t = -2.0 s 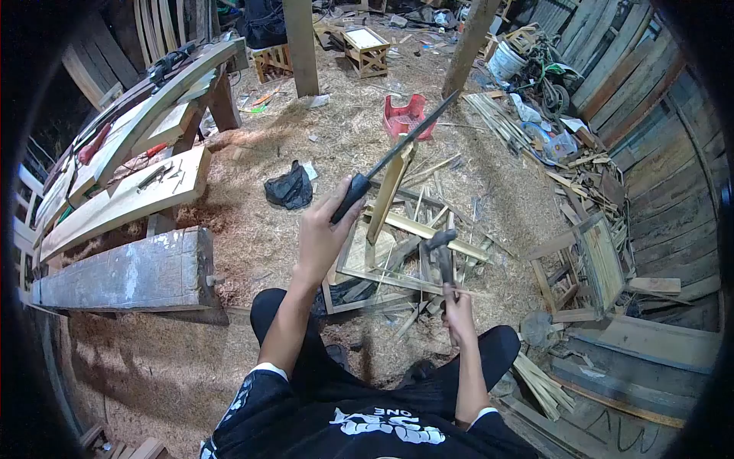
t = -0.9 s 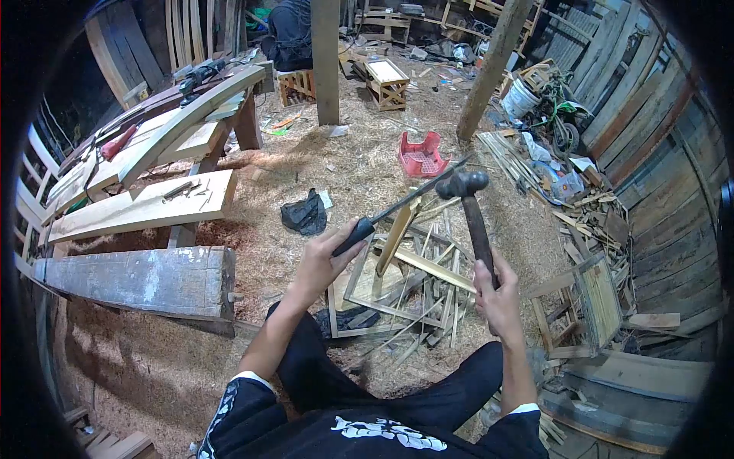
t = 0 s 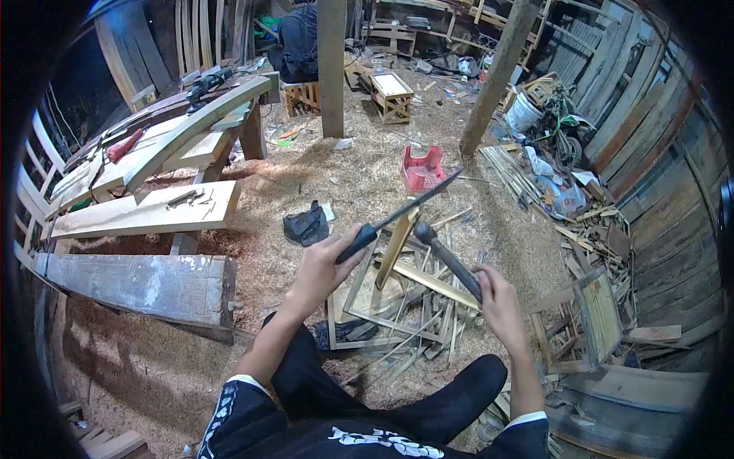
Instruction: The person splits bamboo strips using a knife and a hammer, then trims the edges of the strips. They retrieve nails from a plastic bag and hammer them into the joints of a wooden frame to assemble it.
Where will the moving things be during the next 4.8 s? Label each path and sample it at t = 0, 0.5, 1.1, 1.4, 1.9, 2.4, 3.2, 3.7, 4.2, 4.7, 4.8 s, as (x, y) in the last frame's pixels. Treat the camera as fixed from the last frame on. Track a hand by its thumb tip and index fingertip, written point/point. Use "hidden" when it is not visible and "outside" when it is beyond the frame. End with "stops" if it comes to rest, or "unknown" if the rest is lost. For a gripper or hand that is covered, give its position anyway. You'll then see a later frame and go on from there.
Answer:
long knife with black handle: (399, 213) (406, 218) (404, 230) (397, 229) (389, 245) (384, 257) (375, 263) (378, 279) stops
ball-peen hammer: (451, 262) (497, 213) (477, 229) (484, 224) (443, 252) (430, 261) (424, 268) (427, 274) (436, 268) (426, 267) (420, 276)
long bamboo strip: (397, 243) (397, 243) (397, 243) (397, 243) (397, 242) (399, 243) (398, 226) (417, 245) (416, 238) (406, 234) (408, 235)
left hand: (365, 252)/(361, 223) (371, 256)/(368, 227) (370, 258)/(367, 233) (361, 260)/(359, 234) (358, 275)/(357, 254) (360, 283)/(360, 263) (360, 286)/(358, 270) (363, 298)/(364, 280) (359, 297)/(360, 280) (352, 296)/(353, 281) (351, 296)/(353, 279)
right hand: (479, 272)/(481, 265) (489, 246)/(501, 231) (477, 252)/(480, 254) (481, 248)/(481, 246) (444, 274)/(448, 275) (432, 279)/(436, 279) (421, 284)/(425, 286) (423, 283)/(427, 287) (427, 285)/(428, 288) (419, 285)/(420, 290) (418, 291)/(419, 294)

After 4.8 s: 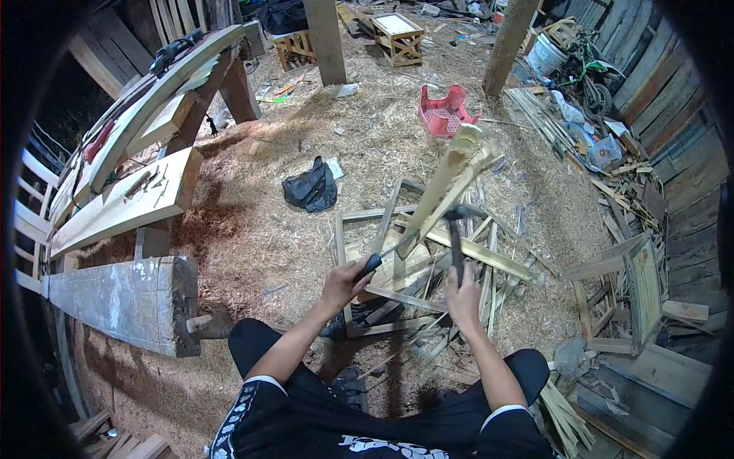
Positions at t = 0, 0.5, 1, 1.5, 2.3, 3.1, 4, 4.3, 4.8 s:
long knife with black handle: (393, 248) (393, 249) (390, 243) (397, 254) (399, 247) (400, 248) (397, 255) (406, 271) (438, 299)
ball-peen hammer: (456, 246) (440, 253) (452, 247) (465, 245) (458, 234) (467, 230) (466, 270) (461, 315) (465, 319)
long bamboo strip: (436, 190) (428, 185) (396, 173) (458, 200) (417, 176) (416, 181) (431, 176) (424, 168) (490, 192)
left hand: (367, 274)/(368, 253) (367, 279)/(367, 259) (365, 272)/(362, 252) (379, 278)/(380, 258) (372, 276)/(371, 257) (373, 275)/(374, 257) (383, 275)/(379, 261) (401, 290)/(396, 276) (436, 321)/(422, 305)
right hand: (454, 267)/(455, 269) (441, 272)/(446, 276) (451, 269)/(453, 270) (455, 264)/(460, 264) (451, 259)/(453, 261) (456, 255)/(460, 256) (465, 288)/(472, 285) (462, 308)/(474, 299) (427, 304)/(419, 307)

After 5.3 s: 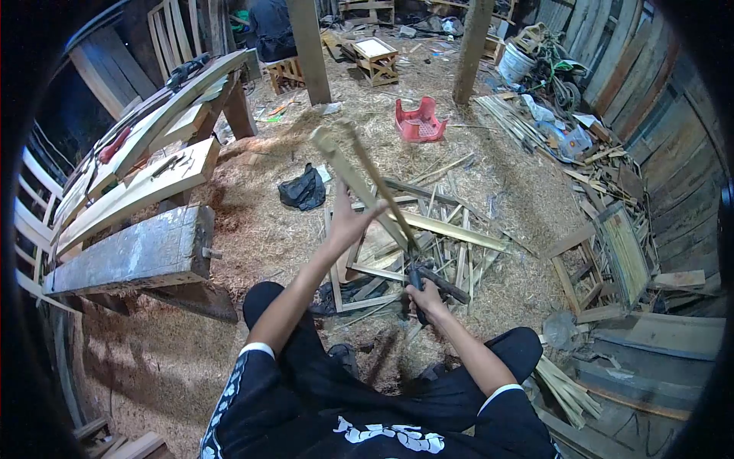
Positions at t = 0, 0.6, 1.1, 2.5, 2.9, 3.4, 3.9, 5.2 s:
long knife with black handle: (414, 271) (399, 273) (406, 273) (413, 264) (428, 238) (471, 225) (432, 178) (399, 172)
long bamboo strip: (362, 189) (352, 186) (376, 171) (339, 184) (362, 188) (410, 181) (403, 175) (365, 179)
split bamboo half: hidden (385, 191) (414, 189) (381, 195) (394, 201) (479, 259) stops
left hand: (385, 199)/(351, 167) (378, 168)/(382, 167) (416, 178)/(416, 169) (371, 168)/(375, 171) (393, 172)/(392, 168) (413, 172)/(414, 157) (407, 163)/(403, 151) (382, 167)/(376, 148)
right hand: (406, 285)/(410, 287) (390, 287)/(398, 287) (400, 291)/(405, 295) (414, 309)/(426, 309) (416, 292)/(430, 300) (451, 282)/(457, 289) (438, 243)/(429, 264) (403, 216)/(387, 235)

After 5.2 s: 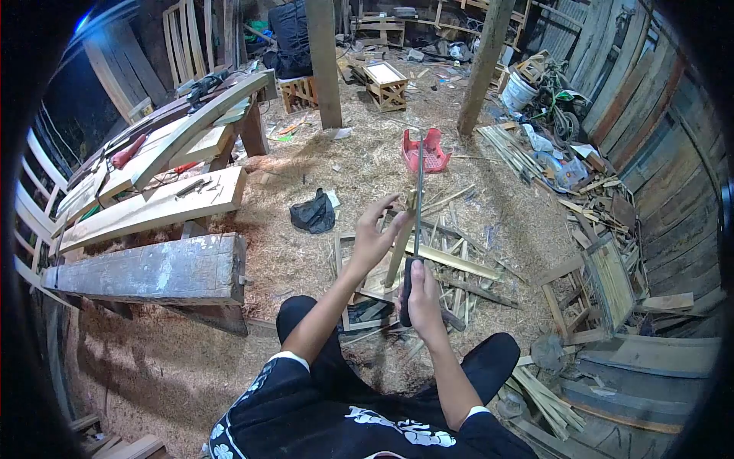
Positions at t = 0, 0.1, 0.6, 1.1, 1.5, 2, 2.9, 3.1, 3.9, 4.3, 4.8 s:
long knife with black handle: (417, 224) (417, 224) (409, 218) (409, 221) (402, 214) (399, 213) (408, 206) (421, 206) (423, 202) (410, 199) (395, 188)
ball-peen hammer: (450, 318) (450, 318) (450, 318) (450, 318) (450, 318) (450, 318) (450, 318) (450, 318) (467, 278) (472, 216) (453, 160)
left hand: (402, 215)/(397, 197) (395, 234)/(388, 213) (392, 272)/(386, 247) (391, 280)/(376, 245) (375, 271)/(365, 240) (363, 271)/(357, 240) (386, 255)/(381, 227) (399, 249)/(394, 224) (398, 253)/(393, 225) (388, 252)/(381, 224) (373, 244)/(368, 216)
right hand: (419, 261)/(404, 274) (418, 255)/(401, 267) (402, 247)/(401, 258) (425, 205)/(442, 174) (422, 198)/(438, 164) (418, 204)/(426, 171) (435, 222)/(447, 198) (445, 267)/(455, 251) (459, 306)/(463, 301) (477, 252)/(479, 247) (481, 212)/(486, 214)

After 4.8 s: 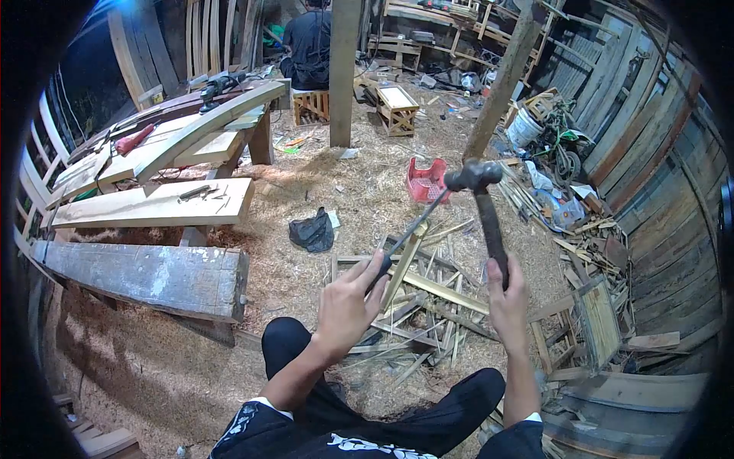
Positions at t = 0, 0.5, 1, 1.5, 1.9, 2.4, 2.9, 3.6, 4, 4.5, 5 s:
long knife with black handle: (413, 228) (414, 236) (404, 228) (405, 246) (399, 263) (397, 281) (400, 291) (386, 279) (389, 292) (384, 304) (375, 301)
ball-peen hammer: (490, 224) (517, 209) (500, 219) (468, 242) (460, 257) (463, 269) (463, 277) (428, 298) (432, 285) (427, 294) (418, 301)
long bamboo strip: (403, 267) (403, 267) (403, 267) (403, 267) (404, 268) (407, 267) (411, 265) (393, 241) (409, 251) (415, 247) (381, 239)
left hand: (385, 281)/(383, 253) (387, 287)/(386, 257) (371, 279)/(371, 251) (380, 293)/(381, 265) (373, 301)/(374, 276) (378, 309)/(379, 287) (382, 319)/(383, 301) (372, 309)/(369, 292) (376, 313)/(376, 297) (375, 325)/(375, 309) (364, 324)/(363, 309)
right hand: (492, 260)/(495, 260) (503, 250)/(506, 251) (496, 247)/(496, 251) (475, 269)/(480, 276) (467, 278)/(472, 274) (457, 288)/(459, 290) (456, 295)/(455, 299) (429, 314)/(432, 317) (430, 303)/(432, 308) (427, 310)/(430, 312) (419, 316)/(424, 315)

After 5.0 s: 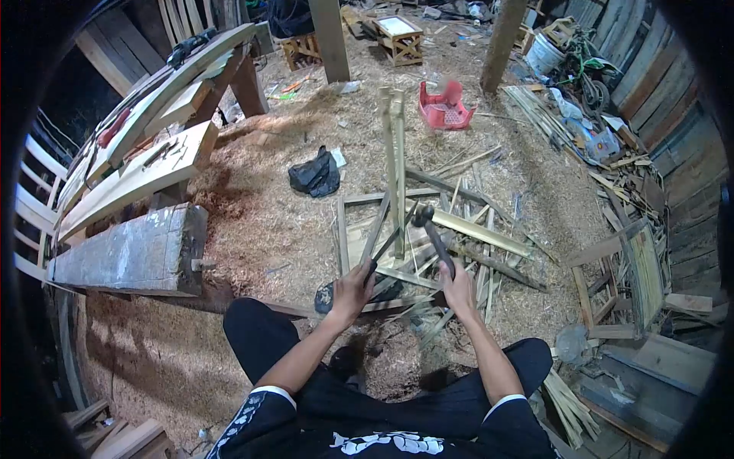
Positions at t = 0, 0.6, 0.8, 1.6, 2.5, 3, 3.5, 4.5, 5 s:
long knife with black handle: (385, 247) (386, 261) (386, 264) (390, 260) (392, 256) (391, 257) (394, 260) (410, 244) (419, 244)
ball-peen hammer: (438, 243) (447, 236) (432, 254) (436, 249) (452, 228) (439, 254) (441, 245) (471, 249) (457, 261)
long bamboo strip: (393, 172) (418, 187) (420, 192) (434, 192) (426, 172) (422, 176) (447, 194) (338, 231) (338, 231)
narrow bamboo strip: hidden hidden hidden hidden hidden hidden (465, 204) (479, 299) (465, 333)
left hand: (374, 277)/(371, 258) (374, 287)/(373, 267) (373, 290)/(372, 271) (380, 283)/(380, 265) (383, 277)/(383, 259) (383, 278)/(383, 260) (387, 279)/(388, 260) (398, 268)/(394, 253) (406, 267)/(402, 253)
right hand: (443, 263)/(450, 261) (446, 256)/(448, 256) (432, 266)/(440, 266) (438, 261)/(445, 259) (450, 249)/(455, 249) (447, 255)/(450, 257) (444, 261)/(449, 260) (478, 266)/(484, 268) (442, 308)/(446, 266)

